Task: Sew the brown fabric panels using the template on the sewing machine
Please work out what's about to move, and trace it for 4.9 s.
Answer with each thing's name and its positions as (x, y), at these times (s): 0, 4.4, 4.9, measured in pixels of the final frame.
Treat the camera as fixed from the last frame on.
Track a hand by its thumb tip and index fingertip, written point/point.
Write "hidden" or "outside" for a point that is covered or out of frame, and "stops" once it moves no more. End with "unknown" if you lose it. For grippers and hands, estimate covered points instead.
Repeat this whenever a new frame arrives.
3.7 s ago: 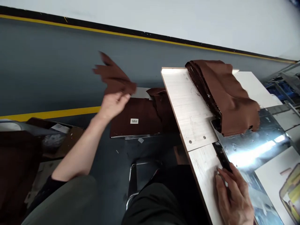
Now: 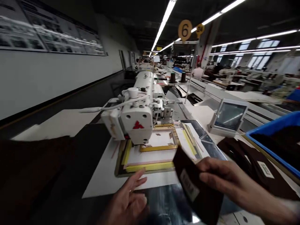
large brown fabric panel: hidden (173, 150) (164, 144)
right hand: (205, 175)/(206, 179) (175, 129)/(177, 129) (182, 125)/(181, 125)

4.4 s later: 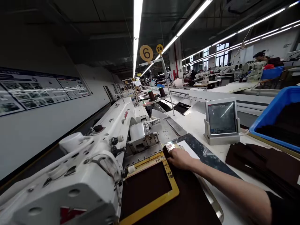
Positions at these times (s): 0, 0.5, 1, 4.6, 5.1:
large brown fabric panel: (173, 197) (156, 194) (149, 198) outside outside
right hand: (167, 159)/(171, 158) (173, 152)/(173, 151) (178, 224)/(172, 217) unknown

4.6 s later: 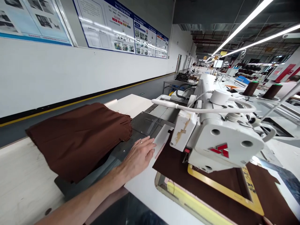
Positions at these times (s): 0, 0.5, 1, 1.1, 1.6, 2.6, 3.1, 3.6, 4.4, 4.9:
large brown fabric panel: (223, 187) (231, 192) (221, 187) (219, 188) (219, 186) (226, 190) (227, 186) (220, 182) (221, 171) (221, 171)
left hand: (153, 151)/(158, 149) (160, 171)/(166, 163) (169, 192)/(179, 179) (168, 191)/(178, 176) (168, 190)/(178, 174) (168, 196)/(176, 175) (165, 193)/(173, 175) (165, 188)/(174, 172) unknown

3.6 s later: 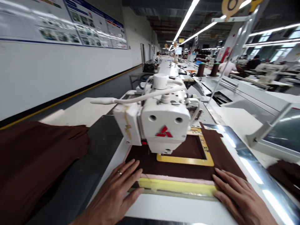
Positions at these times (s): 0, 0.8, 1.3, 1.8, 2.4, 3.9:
large brown fabric panel: (185, 159) (184, 150) (184, 150) (184, 150) (187, 169) (187, 172)
small brown fabric piece with white label: hidden outside outside outside (186, 146) (188, 146)
right hand: (220, 196)/(213, 178) (223, 189)/(217, 175) outside outside (188, 159)/(182, 159) (170, 155)/(168, 152)

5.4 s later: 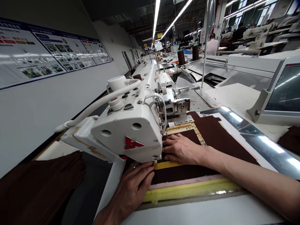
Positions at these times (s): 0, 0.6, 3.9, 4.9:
large brown fabric panel: (187, 171) (190, 170) (191, 167) (188, 163)
left hand: (150, 175)/(156, 169) (162, 177)/(161, 161) unknown

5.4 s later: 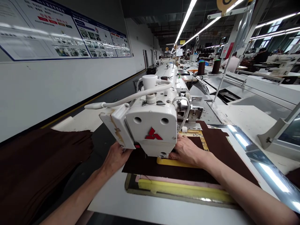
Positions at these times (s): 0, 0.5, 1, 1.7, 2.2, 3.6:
large brown fabric panel: (187, 169) (189, 170) (188, 179) (188, 197) (184, 208) (188, 197)
small brown fabric piece with white label: (187, 146) (187, 148) (185, 158) (186, 171) (187, 182) (185, 180)
left hand: (133, 146)/(133, 147) (131, 146)/(131, 150) (131, 145)/(129, 151) (131, 144)/(132, 147) (132, 145)/(132, 151) (171, 189)/(169, 161)
right hand: (167, 156)/(166, 149) (168, 157)/(166, 149) (167, 167)/(167, 157) (166, 184)/(165, 168) (166, 196)/(163, 176) (199, 174)/(196, 166)

